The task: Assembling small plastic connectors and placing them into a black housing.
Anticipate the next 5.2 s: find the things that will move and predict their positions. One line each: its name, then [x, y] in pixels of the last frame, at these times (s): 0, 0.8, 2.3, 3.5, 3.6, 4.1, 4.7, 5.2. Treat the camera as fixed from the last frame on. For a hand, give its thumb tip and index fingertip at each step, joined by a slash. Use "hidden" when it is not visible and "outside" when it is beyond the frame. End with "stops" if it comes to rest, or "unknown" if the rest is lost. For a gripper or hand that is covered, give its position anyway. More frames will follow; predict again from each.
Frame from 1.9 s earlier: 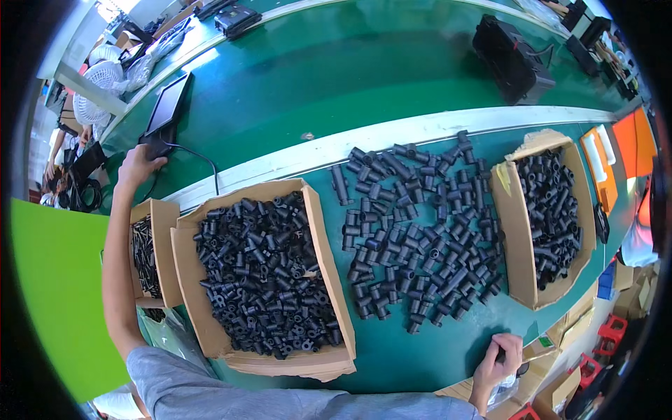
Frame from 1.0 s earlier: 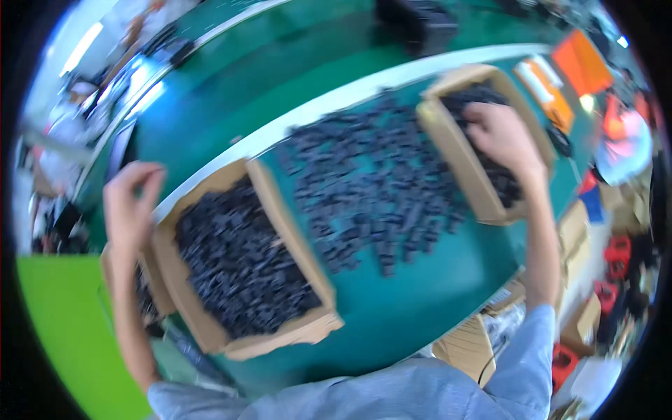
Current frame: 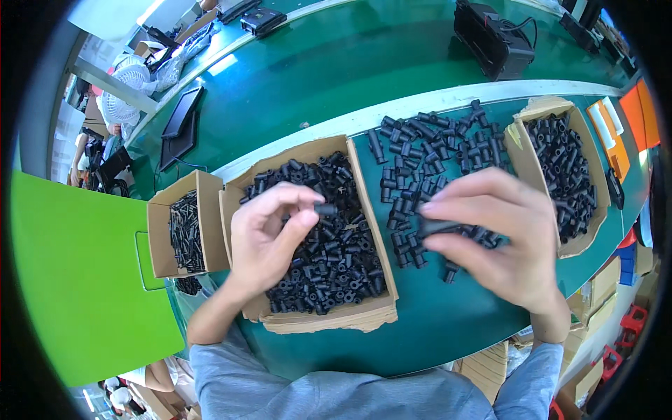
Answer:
black T-shaped connector tube: [439, 225] [314, 229] [294, 193] [313, 228] [314, 228] [315, 227] [289, 245] [288, 249]
small black end plug: [324, 210] [305, 229] [276, 207] [299, 236] [300, 236] [302, 237] hidden hidden
left hand: [314, 213]/[315, 198] [290, 217]/[313, 246] [273, 215]/[286, 193] [282, 215]/[315, 237] [286, 217]/[317, 234] [301, 243]/[309, 224] [279, 257]/[273, 235] [290, 254]/[275, 199]
right hand: [434, 246]/[436, 212] [340, 233]/[325, 224] [354, 219]/[359, 218] [342, 233]/[326, 215] [342, 228]/[326, 212] [338, 230]/[326, 210] [317, 248]/[307, 231] [320, 259]/[306, 237]

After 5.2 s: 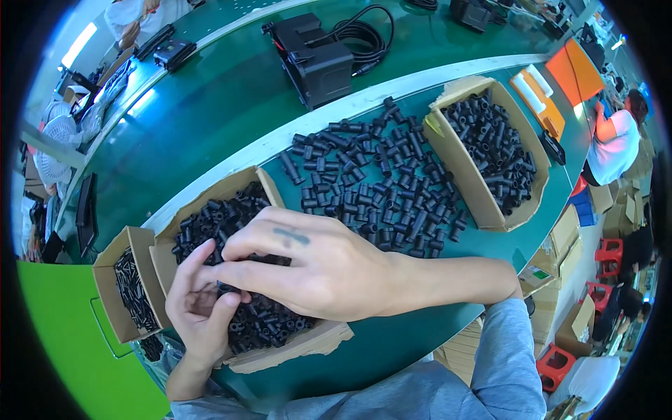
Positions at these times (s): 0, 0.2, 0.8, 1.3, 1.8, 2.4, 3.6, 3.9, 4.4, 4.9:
black T-shaped connector tube: [227, 289] [222, 289] [208, 290] [203, 253] [242, 217] [307, 163] hidden hidden hidden hidden
black T-shaped connector tube: hidden hidden hidden hidden hidden hidden hidden hidden [359, 267] [242, 265]
small black end plug: hidden hidden hidden hidden hidden hidden [255, 271] [250, 276] [253, 284] [216, 271]
left hand: [232, 292]/[204, 239] [228, 284]/[223, 245] [193, 298]/[212, 275] [196, 255]/[221, 247] [174, 257]/[193, 231] [224, 282]/[237, 264] [257, 281]/[243, 269] [255, 282]/[234, 280] [257, 288]/[243, 257] [235, 290]/[206, 263]
right hand: [259, 292]/[238, 275] [247, 296]/[232, 280] [346, 80]/[365, 24] [225, 98]/[222, 60] [212, 284]/[193, 253] [330, 186]/[316, 124] [482, 131]/[486, 122] [484, 128]/[488, 119] [356, 290]/[352, 259] [242, 265]/[249, 246]

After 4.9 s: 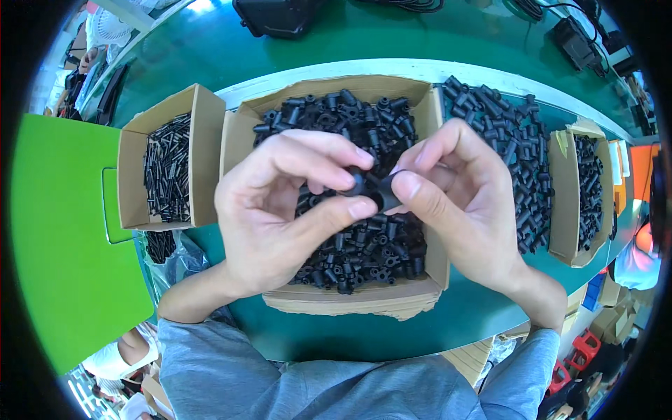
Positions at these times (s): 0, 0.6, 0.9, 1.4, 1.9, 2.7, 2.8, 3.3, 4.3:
black T-shaped connector tube: [391, 191] [366, 179] [357, 165] [336, 126] [363, 153] [376, 200] [380, 205] [383, 195] [364, 167]
small black end plug: [357, 186] [339, 184] [318, 169] [300, 141] hidden hidden hidden [348, 195] [332, 177]
small black end plug: hidden hidden hidden hidden [427, 165] [399, 203] [403, 209] [417, 193] [397, 160]
left hand: [367, 222]/[351, 167] [360, 222]/[353, 160] [355, 204]/[339, 134] [322, 146]/[318, 113] [331, 154]/[351, 142] [355, 170]/[371, 203] [359, 179]/[376, 203] [377, 226]/[382, 176] [364, 198]/[360, 152]
right hand: [394, 191]/[412, 171] [383, 174]/[403, 166] [376, 143]/[387, 129] [381, 167]/[396, 161] [428, 178]/[419, 129] [419, 224]/[418, 210] [409, 216]/[413, 204] [404, 213]/[406, 171] [404, 184]/[396, 148]

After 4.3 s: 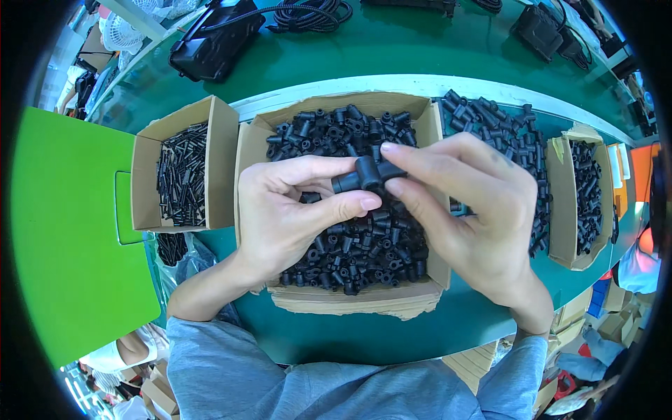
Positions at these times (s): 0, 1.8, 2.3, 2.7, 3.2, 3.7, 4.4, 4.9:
black HME housing: hidden outside [479, 336] [460, 323] [466, 322] [470, 322] stops
black T-shaped connector tube: [369, 174] [520, 291] [561, 312] [533, 315] [516, 330] [511, 329] stops
left hand: [369, 203]/[365, 161] outside [468, 312]/[462, 306] [443, 330]/[453, 280] [435, 356]/[464, 298] [439, 358]/[465, 298] stops
right hand: [405, 190]/[397, 157] [498, 298]/[521, 285] [545, 331]/[566, 310] [521, 339]/[540, 310] [514, 348]/[523, 335] [509, 354]/[512, 337] [501, 344]/[515, 326] [499, 344]/[516, 325]

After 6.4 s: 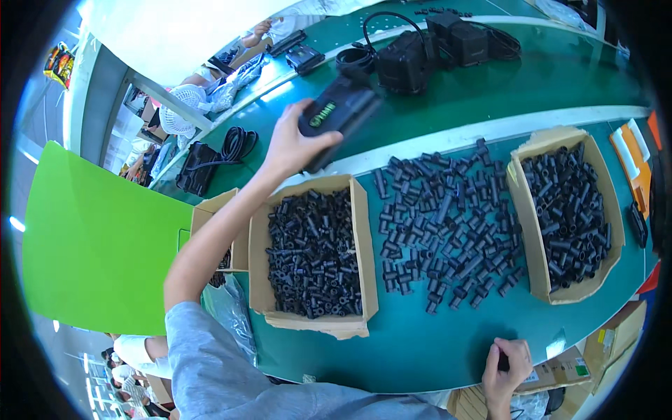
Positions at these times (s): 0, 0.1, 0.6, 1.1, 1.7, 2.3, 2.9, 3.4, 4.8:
black HME housing: [336, 118] [307, 103] [274, 82] [283, 77] hidden hidden hidden hidden hidden
black T-shaped connector tube: hidden hidden hidden hidden hidden hidden [339, 231] [338, 217] [296, 250]
left hand: [338, 137]/[307, 101] [313, 113]/[281, 92] [285, 86]/[257, 86] [292, 92]/[284, 96] [277, 162]/[271, 167] [320, 268]/[320, 250] [308, 248]/[307, 227] [316, 259]/[312, 242] [302, 268]/[285, 249]
right hand: [497, 348]/[499, 345] [498, 347]/[500, 345] [503, 345]/[506, 340] [503, 343]/[507, 339] [530, 333]/[530, 334] [571, 168]/[575, 158] [345, 247]/[344, 227] [340, 227]/[335, 216] [309, 257]/[303, 245]

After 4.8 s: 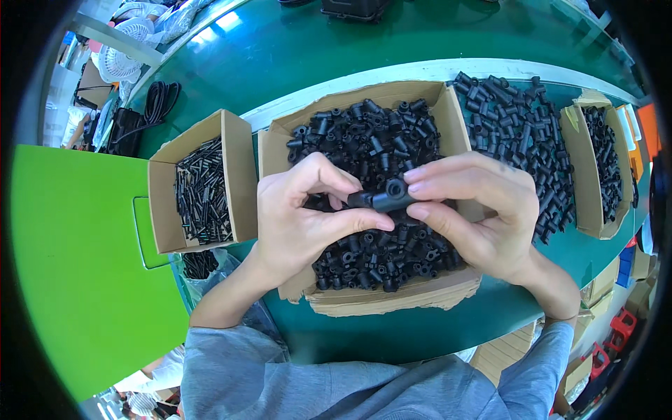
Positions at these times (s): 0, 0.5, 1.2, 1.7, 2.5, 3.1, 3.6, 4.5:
black T-shaped connector tube: [394, 196] [384, 201] [367, 147] [372, 156] [389, 183] [385, 190] [374, 207] [394, 215]
small black end plug: [359, 199] [364, 206] [347, 168] [348, 170] [365, 193] [360, 202] hidden hidden
small black end plug: hidden hidden hidden [428, 138] [414, 176] [409, 175] hidden hidden
left hand: [387, 223]/[347, 194] [385, 227]/[353, 205] [363, 186]/[349, 155] [355, 186]/[346, 159] [379, 209]/[361, 186] [377, 210]/[357, 190] [374, 233]/[361, 188] [384, 253]/[387, 171]
right hand: [415, 205]/[415, 186] [412, 210]/[409, 198] [422, 151]/[417, 142] [429, 157]/[425, 125] [403, 202]/[419, 171] [417, 181]/[405, 152] [393, 232]/[395, 188] [398, 249]/[396, 191]

